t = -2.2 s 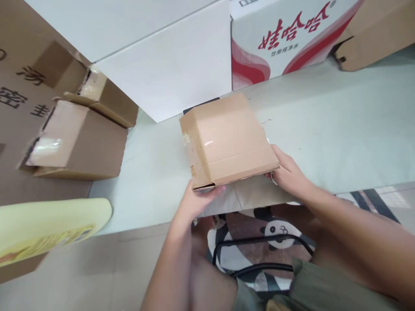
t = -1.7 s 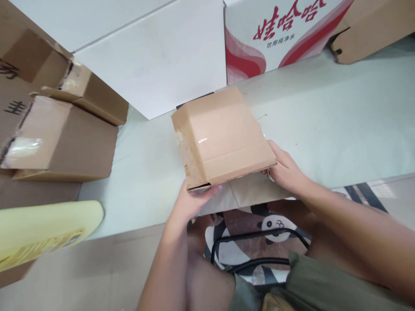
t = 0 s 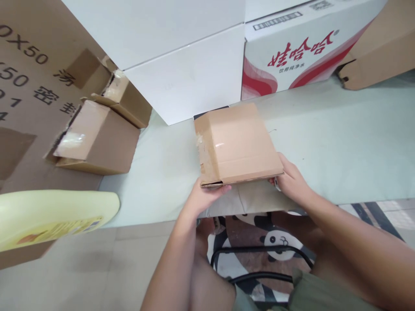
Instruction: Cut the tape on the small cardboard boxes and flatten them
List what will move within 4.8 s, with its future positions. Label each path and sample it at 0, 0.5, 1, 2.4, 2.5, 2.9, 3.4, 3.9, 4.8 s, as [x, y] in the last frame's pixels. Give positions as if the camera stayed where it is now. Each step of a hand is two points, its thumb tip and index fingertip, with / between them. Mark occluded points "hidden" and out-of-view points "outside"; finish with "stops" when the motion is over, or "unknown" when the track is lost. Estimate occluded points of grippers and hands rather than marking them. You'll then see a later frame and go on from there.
small brown cardboard box: [237, 145] [237, 145] [238, 143] [239, 143] [238, 143] [237, 144] [237, 145] [238, 144] [233, 158]
left hand: [231, 187]/[227, 177] [231, 187]/[225, 175] [232, 184]/[225, 171] [232, 184]/[226, 172] [232, 183]/[226, 171] [231, 186]/[226, 177] [232, 187]/[226, 177] [231, 186]/[225, 176] [230, 201]/[230, 193]

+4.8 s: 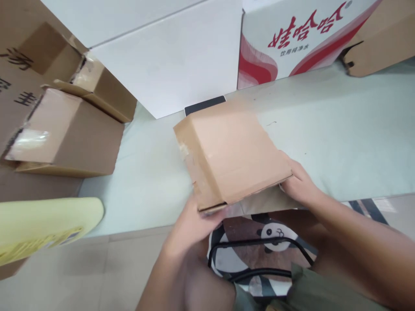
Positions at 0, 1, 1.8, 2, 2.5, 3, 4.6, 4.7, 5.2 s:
small brown cardboard box: [230, 155] [232, 139] [216, 131] [227, 138] [221, 140] [221, 139] [223, 136] [222, 135] [227, 134]
slim silver knife: hidden [277, 179] [271, 146] [273, 142] [272, 155] [277, 165] [294, 173] [300, 158] [303, 155]
left hand: [227, 205]/[228, 195] [224, 188]/[210, 164] [178, 167]/[187, 151] [173, 168]/[196, 165] [192, 170]/[187, 168] [196, 168]/[189, 172] [195, 162]/[194, 163] [197, 161]/[195, 158] [193, 174]/[197, 167]
right hand: [275, 169]/[269, 169] [273, 167]/[274, 167] [270, 157]/[261, 155] [270, 157]/[262, 156] [276, 164]/[262, 145] [282, 173]/[264, 154] [306, 181]/[277, 165] [309, 166]/[287, 148] [281, 166]/[270, 150]

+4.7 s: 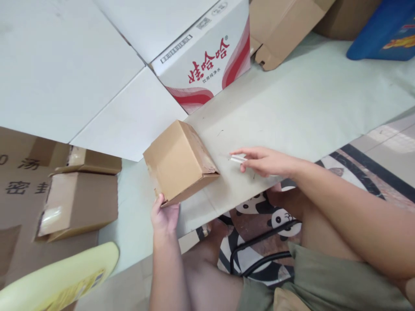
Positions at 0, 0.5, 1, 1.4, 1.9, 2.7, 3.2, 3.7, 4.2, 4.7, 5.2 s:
small brown cardboard box: [180, 163] [176, 165] [169, 165] [172, 164] [172, 167] [174, 176] [175, 202] [166, 197] [180, 185] [185, 185] [188, 192]
slim silver knife: [239, 160] [240, 157] [240, 157] [240, 157] [240, 157] [240, 157] [240, 157] [240, 157] [240, 157] [240, 157] [227, 150]
left hand: [163, 193]/[164, 189] [157, 205]/[165, 197] [168, 199]/[172, 191] [172, 197]/[176, 187] [174, 198]/[172, 186] [159, 211]/[157, 200] unknown
right hand: [244, 165]/[229, 154] [222, 174]/[215, 162] [212, 182]/[204, 164] [216, 177]/[211, 163] [216, 177]/[207, 163] [207, 180]/[199, 174] [201, 170]/[208, 176] [204, 185]/[201, 174] [215, 188]/[197, 178] [219, 184]/[201, 182] [232, 161]/[229, 152]

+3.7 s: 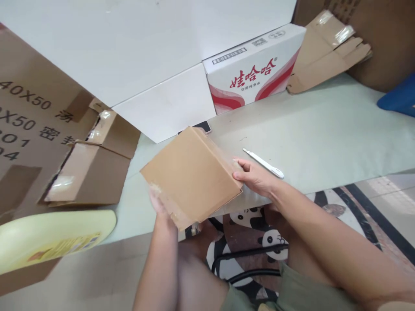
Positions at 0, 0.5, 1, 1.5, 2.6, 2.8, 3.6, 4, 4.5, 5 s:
small brown cardboard box: [191, 177] [204, 171] [209, 172] [204, 181] [206, 176] stops
slim silver knife: [264, 163] [264, 163] [264, 163] [250, 154] [242, 156] [243, 156] [244, 161] [249, 158] [247, 156] [243, 157]
right hand: [231, 175]/[225, 167] [243, 180]/[223, 169] [252, 176]/[228, 172] [252, 165]/[250, 157] [247, 160]/[236, 157] [246, 159]/[236, 157] [249, 165]/[240, 169] [252, 161]/[243, 161] [250, 158]/[241, 158] [248, 160]/[240, 164]

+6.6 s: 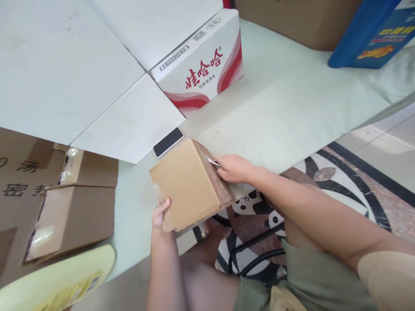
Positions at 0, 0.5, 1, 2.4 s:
slim silver knife: [215, 162] [212, 161] [216, 163] [229, 134]
right hand: [220, 168]/[216, 167] [213, 172]/[213, 164] [214, 165]/[215, 166] [225, 153]/[222, 145]

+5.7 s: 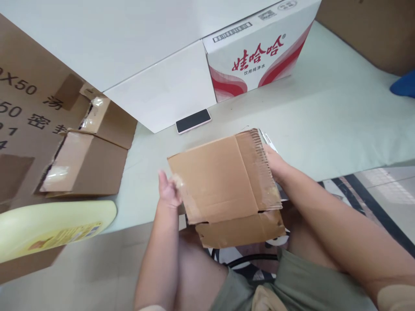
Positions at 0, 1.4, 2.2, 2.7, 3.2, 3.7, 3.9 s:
small brown cardboard box: [228, 186] [340, 31] stops
small brown cardboard box: [86, 165] [86, 165] [68, 184] [90, 176] [191, 181] [208, 185] [208, 183]
left hand: [170, 166]/[187, 168] [172, 161]/[177, 160] [134, 177]/[131, 185] [112, 197]/[108, 206] [127, 185]/[131, 183] [169, 172]/[166, 171] [168, 172]/[165, 170]

